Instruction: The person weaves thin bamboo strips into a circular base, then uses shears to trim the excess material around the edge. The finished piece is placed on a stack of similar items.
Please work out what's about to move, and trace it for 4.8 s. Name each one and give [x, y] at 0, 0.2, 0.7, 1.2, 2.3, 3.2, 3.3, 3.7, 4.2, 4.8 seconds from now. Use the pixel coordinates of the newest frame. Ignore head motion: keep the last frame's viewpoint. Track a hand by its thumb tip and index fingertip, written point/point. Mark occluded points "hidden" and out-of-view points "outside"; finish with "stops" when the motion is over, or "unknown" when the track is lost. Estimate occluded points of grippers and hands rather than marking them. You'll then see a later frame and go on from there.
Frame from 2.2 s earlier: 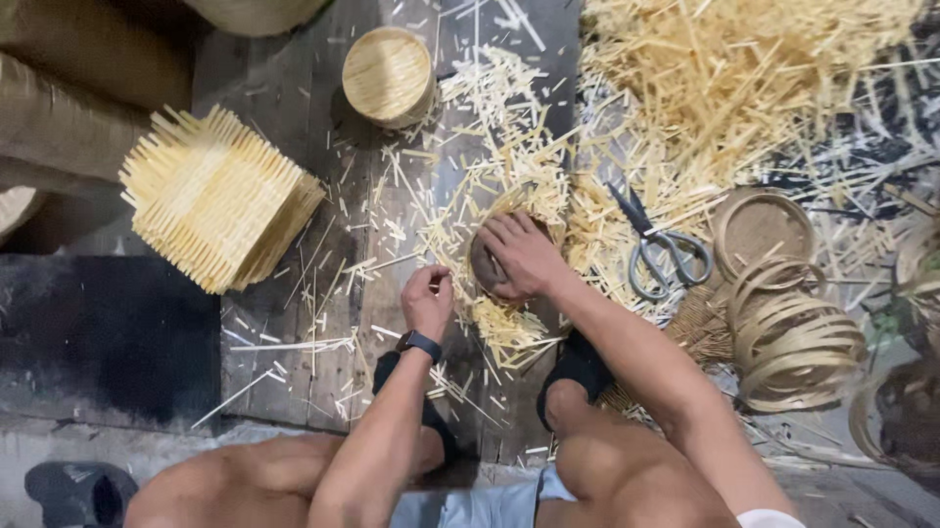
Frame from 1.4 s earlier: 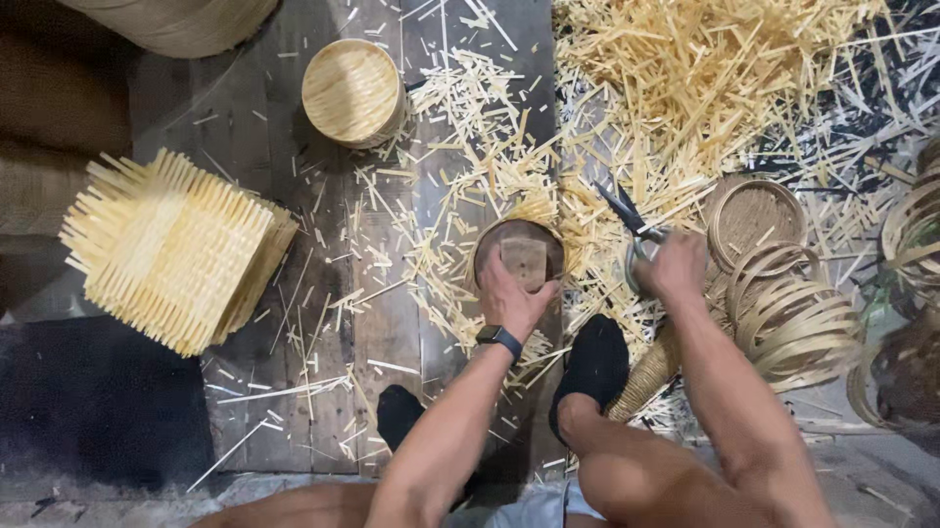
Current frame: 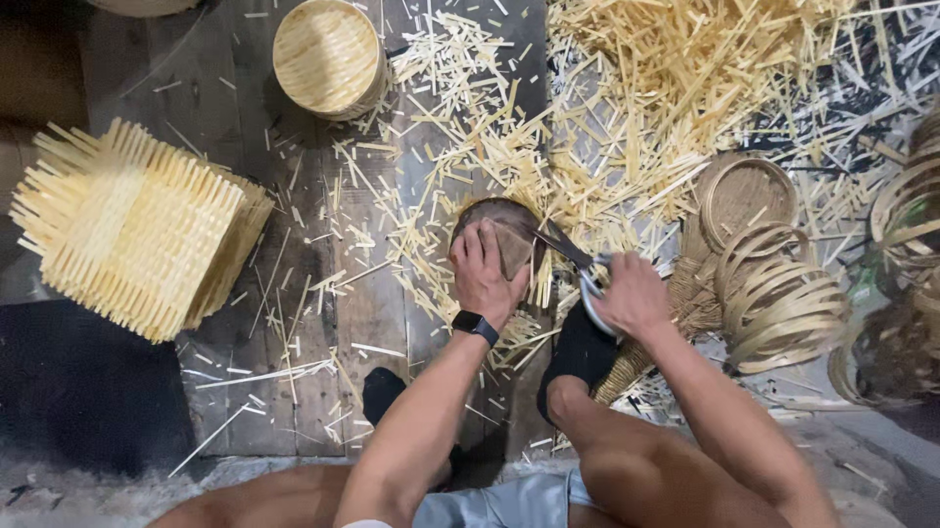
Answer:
round dark wooden mold with block handle: [498, 241] [504, 242] [514, 242] [517, 240] [506, 246] [510, 247] [504, 244] [507, 249] [514, 265] [517, 271]
large metal shears: [582, 267] [589, 251] [593, 233] [577, 227] [583, 231] [569, 226] [578, 227] [587, 219] [634, 206] [634, 206]
round woven bamboo tray: [499, 243] [504, 244] [515, 242] [519, 239] [508, 246] [513, 247] [507, 244] [510, 248] [518, 264] [520, 270]
left hand: [527, 269]/[490, 219] [529, 274]/[493, 220] [514, 283]/[516, 219] [524, 269]/[497, 211] [517, 280]/[496, 218] [521, 280]/[506, 219] [512, 282]/[509, 219] [502, 290]/[525, 232] [502, 225]/[497, 217] [475, 262]/[469, 265]
right hand: [583, 283]/[619, 265] [595, 266]/[618, 255] [603, 246]/[629, 243] [594, 241]/[620, 221] [592, 239]/[619, 233] [594, 243]/[620, 223] [593, 242]/[621, 239] [596, 234]/[621, 236] [568, 253]/[575, 237] [559, 281]/[556, 279]

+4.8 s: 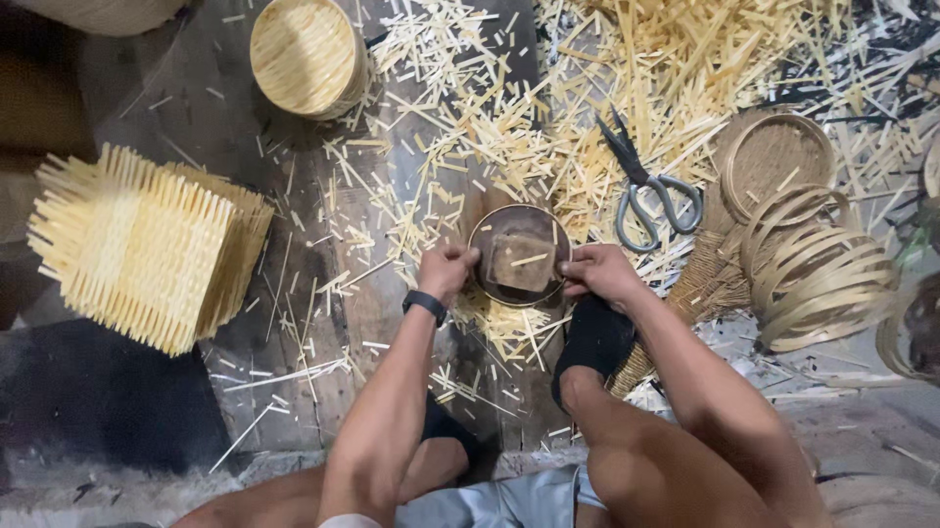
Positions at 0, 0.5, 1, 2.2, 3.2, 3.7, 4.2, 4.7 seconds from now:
round dark wooden mold with block handle: [520, 255] [516, 237] [514, 239] [633, 219] [627, 218] [496, 230] [481, 254] [479, 256]
round woven bamboo tray: [520, 255] [518, 237] [517, 238] [467, 226] [321, 58] [314, 50] stops
left hand: [476, 249]/[472, 252] [478, 251]/[483, 249] [491, 262]/[491, 272] [512, 255]/[504, 226] [332, 120]/[342, 97] [478, 231]/[458, 196] [414, 280]/[436, 244] [219, 278]/[152, 254]
right hand: [563, 263]/[561, 261] [562, 258]/[559, 264] [557, 255]/[555, 261] [610, 241]/[658, 192] [608, 249]/[656, 198] [551, 216]/[537, 218] [523, 267]/[523, 268] [598, 275]/[603, 270]

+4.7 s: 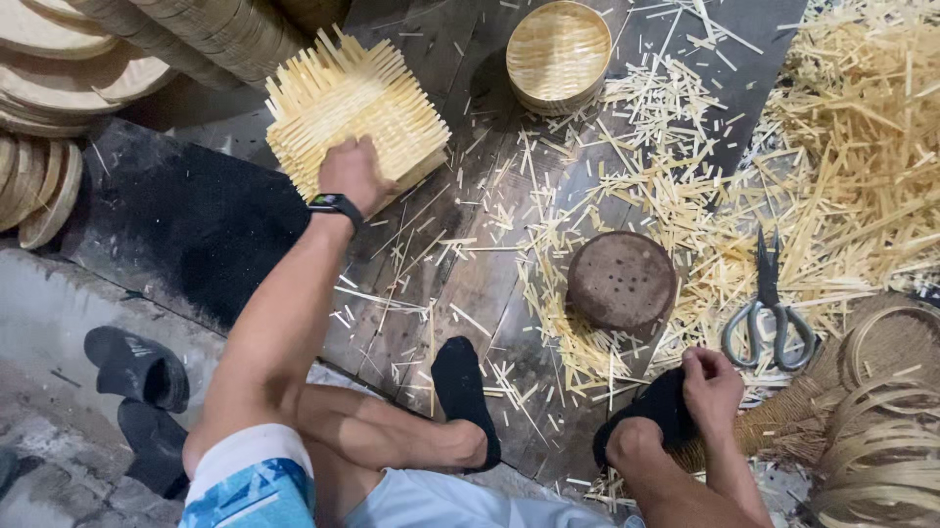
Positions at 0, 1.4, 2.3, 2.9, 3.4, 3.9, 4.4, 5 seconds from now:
square woven bamboo mat: [358, 120] [472, 169] [651, 266] [711, 279] [688, 311] stops
thin bamboo hoop: [899, 356] [899, 356] [899, 356] [899, 356] outside [864, 333] [929, 452] [762, 320]
thin bamboo hoop: [897, 359] [897, 359] [897, 359] [897, 359] outside [879, 334] [915, 331] [915, 331]
left hand: [400, 183]/[367, 136] [462, 225]/[433, 225] [572, 259]/[571, 243] [572, 263]/[560, 242] [549, 249]/[520, 222] [854, 385]/[866, 370] [889, 401]/[894, 370] [873, 369]/[910, 384]
right hand: [691, 353]/[694, 352] [681, 325]/[669, 326] [670, 295]/[676, 290] [709, 303]/[723, 302] [927, 373]/[913, 367] outside/[931, 341] outside outside/[928, 406]

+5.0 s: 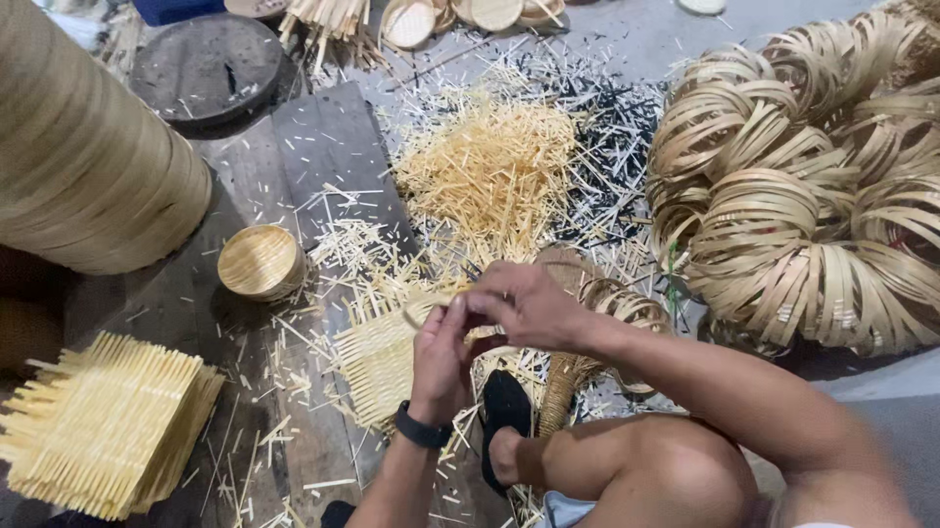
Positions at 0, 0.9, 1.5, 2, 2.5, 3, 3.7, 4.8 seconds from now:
square woven bamboo mat: [391, 359] [391, 359] [391, 359] [391, 359] [391, 359] [391, 359] [391, 359] [416, 343]
thin bamboo hoop: [448, 323] [464, 418] [399, 316] [421, 317] [432, 359] [424, 355] [427, 363] [435, 363]
left hand: [457, 302]/[476, 298] [374, 310]/[404, 358] [307, 312]/[332, 322] [351, 294]/[350, 318] [375, 359]/[373, 358] [377, 367]/[370, 362] [383, 378]/[373, 375] [402, 321]/[403, 320]
right hand: [478, 302]/[469, 299] [404, 370]/[403, 350] [448, 249]/[431, 270] [433, 271]/[450, 302] [448, 327]/[452, 323] [447, 331]/[451, 324] [451, 338]/[455, 334] [429, 394]/[433, 399]

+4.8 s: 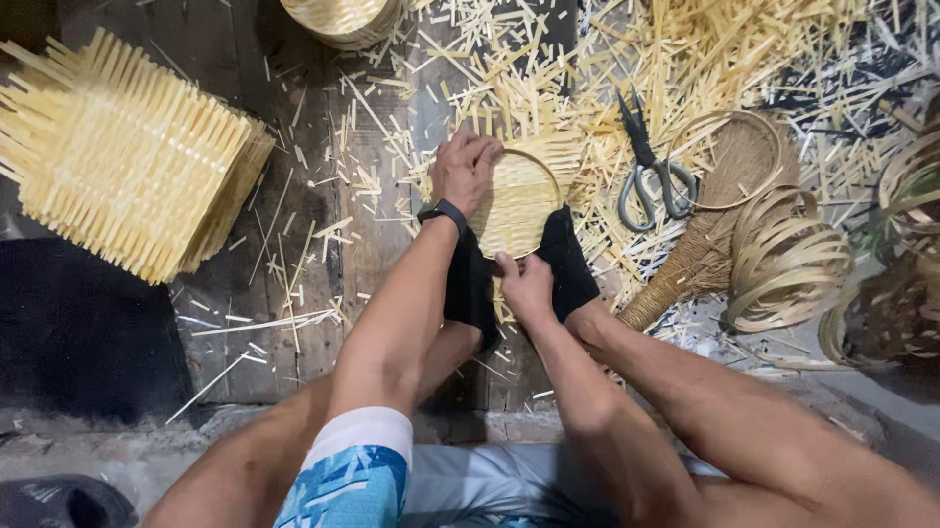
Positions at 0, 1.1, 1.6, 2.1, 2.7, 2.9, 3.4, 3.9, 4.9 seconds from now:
round dark wooden mold with block handle: hidden hidden hidden [521, 213] [516, 175] [522, 197] [523, 207] [514, 204] [521, 212]
large metal shears: [646, 161] [646, 161] [646, 161] [646, 161] [646, 161] [646, 161] [646, 179] [641, 240] [592, 198]
square woven bamboo mat: [511, 199] [503, 147] [518, 225] [613, 335] [591, 168] [569, 181] [587, 175] [595, 174] [604, 177]
thin bamboo hoop: [507, 204] [493, 212] [505, 212] [509, 198] [516, 175] [522, 197] [523, 207] [514, 204] [521, 212]
left hand: [494, 148]/[494, 145] [429, 177]/[428, 198] [472, 205]/[460, 213] [511, 263]/[518, 249] [393, 203]/[392, 193] [436, 199]/[430, 183] [511, 242]/[504, 171] [537, 236]/[512, 175] [511, 246]/[536, 188]
right hand: [497, 254]/[499, 259] [458, 164]/[482, 165] [580, 117]/[588, 112] [619, 224]/[630, 196] [491, 222]/[500, 142] [497, 226]/[511, 151] [642, 226]/[674, 190] [625, 251]/[647, 252] [599, 218]/[628, 205]

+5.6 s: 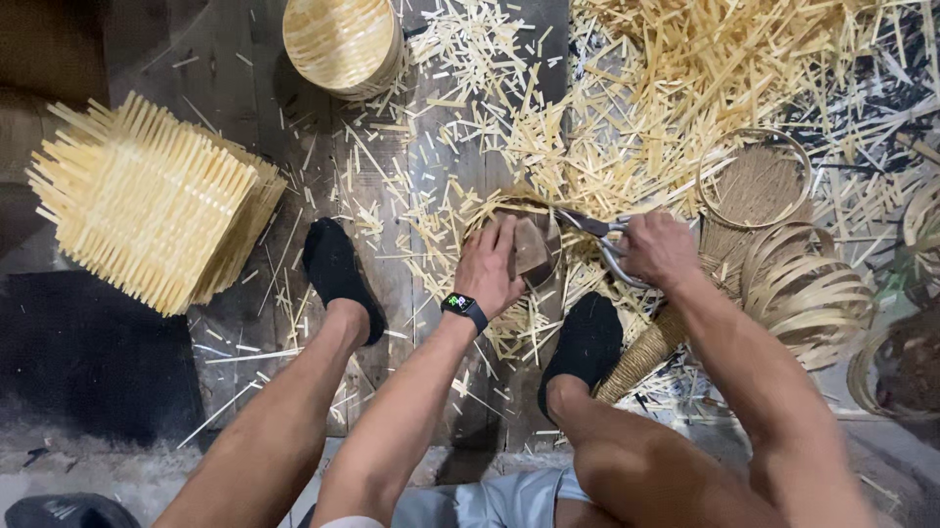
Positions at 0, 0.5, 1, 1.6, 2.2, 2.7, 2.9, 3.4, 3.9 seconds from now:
round dark wooden mold with block handle: [514, 245] [503, 244] [518, 248] [511, 243] [518, 249] [518, 254] [524, 266] [525, 259] [525, 256]
large metal shears: [602, 230] [593, 229] [583, 227] [599, 226] [589, 224] [648, 200] stops
thin bamboo hoop: [514, 243] [503, 244] [518, 248] [511, 243] [518, 249] [518, 252] [524, 263] stops
left hand: [518, 282]/[508, 215] [536, 274]/[516, 214] [528, 284]/[506, 211] [529, 276]/[487, 205] [508, 275]/[540, 215] [499, 212]/[494, 205] [515, 223]/[511, 217] [480, 246]/[475, 248] [478, 260]/[481, 261]
right hand: [608, 242]/[634, 238] [601, 249]/[634, 230] [605, 240]/[629, 231] [598, 241]/[632, 230] [610, 238]/[638, 230] [625, 243]/[660, 218] [563, 244]/[567, 238] [568, 266]/[572, 269] [569, 267]/[567, 272]

